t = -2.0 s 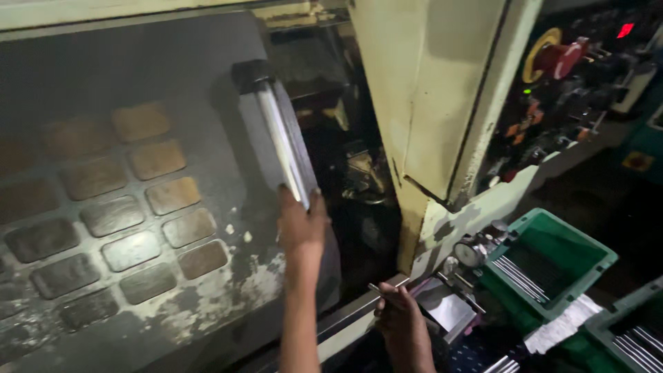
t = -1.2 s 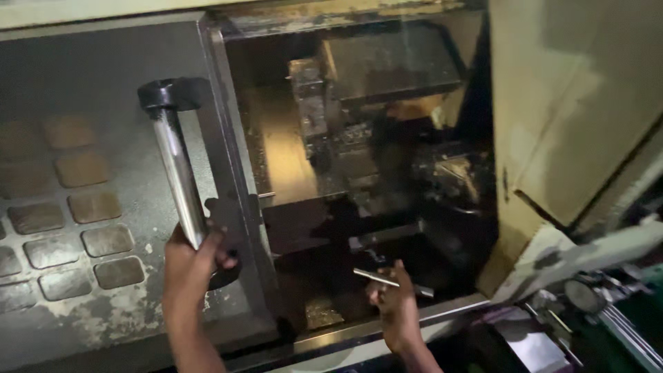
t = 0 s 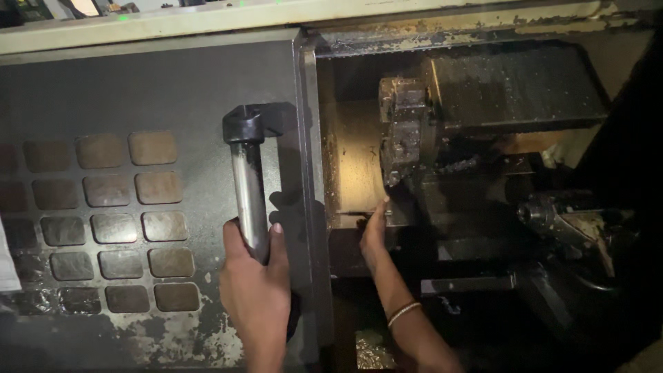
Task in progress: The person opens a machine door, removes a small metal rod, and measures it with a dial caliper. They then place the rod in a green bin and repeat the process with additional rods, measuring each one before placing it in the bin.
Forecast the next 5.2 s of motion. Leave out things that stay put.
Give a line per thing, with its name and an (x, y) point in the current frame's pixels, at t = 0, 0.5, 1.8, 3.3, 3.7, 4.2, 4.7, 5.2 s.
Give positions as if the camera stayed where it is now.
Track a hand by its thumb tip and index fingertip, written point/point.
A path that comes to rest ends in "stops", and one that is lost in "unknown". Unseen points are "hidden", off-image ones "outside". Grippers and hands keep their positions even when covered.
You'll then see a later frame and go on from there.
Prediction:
grey sliding machine door with handle: (164, 226) (164, 227) (157, 228) (162, 221) (184, 220) (330, 211) (451, 205) (480, 211)
small steel rod: (346, 242) (333, 248) (341, 221) (345, 237) hidden hidden hidden hidden
small steel rod: (350, 213) (346, 220) (367, 224) (460, 330) outside outside outside outside
left hand: (276, 229)/(248, 238) (274, 229)/(252, 240) (272, 228)/(245, 231) (283, 265)/(270, 274) (313, 270)/(307, 268) (525, 267)/(500, 261) outside outside
right hand: (392, 183)/(366, 190) (339, 189)/(322, 209) (344, 205)/(349, 207) (427, 313)/(426, 306) (507, 363)/(517, 364) outside outside outside

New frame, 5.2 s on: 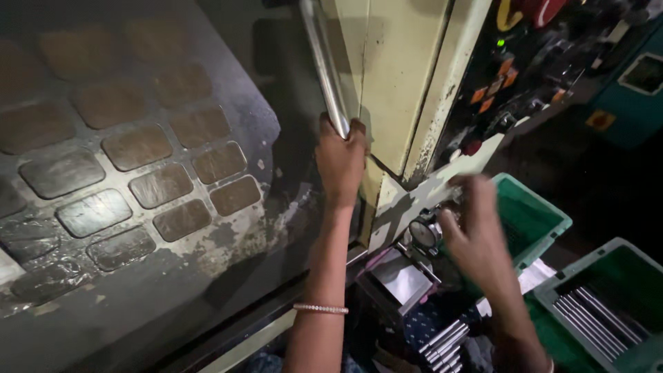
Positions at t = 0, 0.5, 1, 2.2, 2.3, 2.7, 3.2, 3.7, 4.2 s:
small steel rod: (432, 222) (407, 256) (408, 280) (408, 255) (409, 255) (438, 268) (423, 254) (406, 296) (405, 293)
left hand: (356, 122)/(345, 122) (358, 120)/(342, 116) (358, 122)/(342, 116) (359, 126)/(342, 118) (359, 126)/(342, 117) (362, 133)/(339, 121) (365, 249)/(342, 226) (368, 282)/(366, 264) (340, 291)/(354, 289)
right hand: (446, 212)/(447, 189) (403, 283)/(405, 276) (394, 296)/(392, 283) (403, 273)/(404, 258) (403, 273)/(402, 258) (429, 266)/(427, 259) (417, 258)/(429, 259) (407, 308)/(412, 289) (403, 307)/(397, 307)

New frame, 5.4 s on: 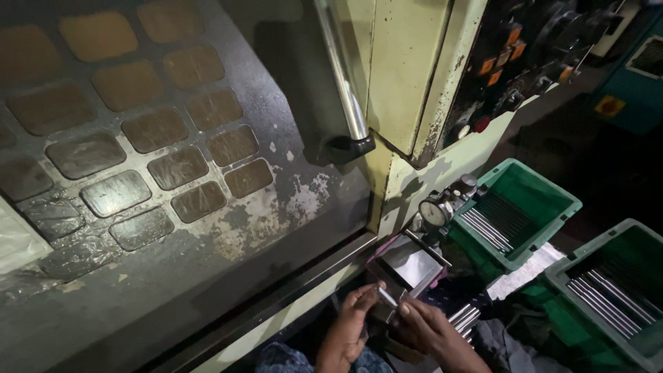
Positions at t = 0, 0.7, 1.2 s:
small steel rod: (390, 299) (421, 301) (393, 287)
flat metal gauge plate: (381, 309) (368, 307) (368, 285)
left hand: (374, 285)/(385, 283) (363, 282)/(372, 297) (351, 274)/(369, 276)
right hand: (404, 307)/(391, 314) (401, 307)/(403, 317) (383, 297)/(372, 301)

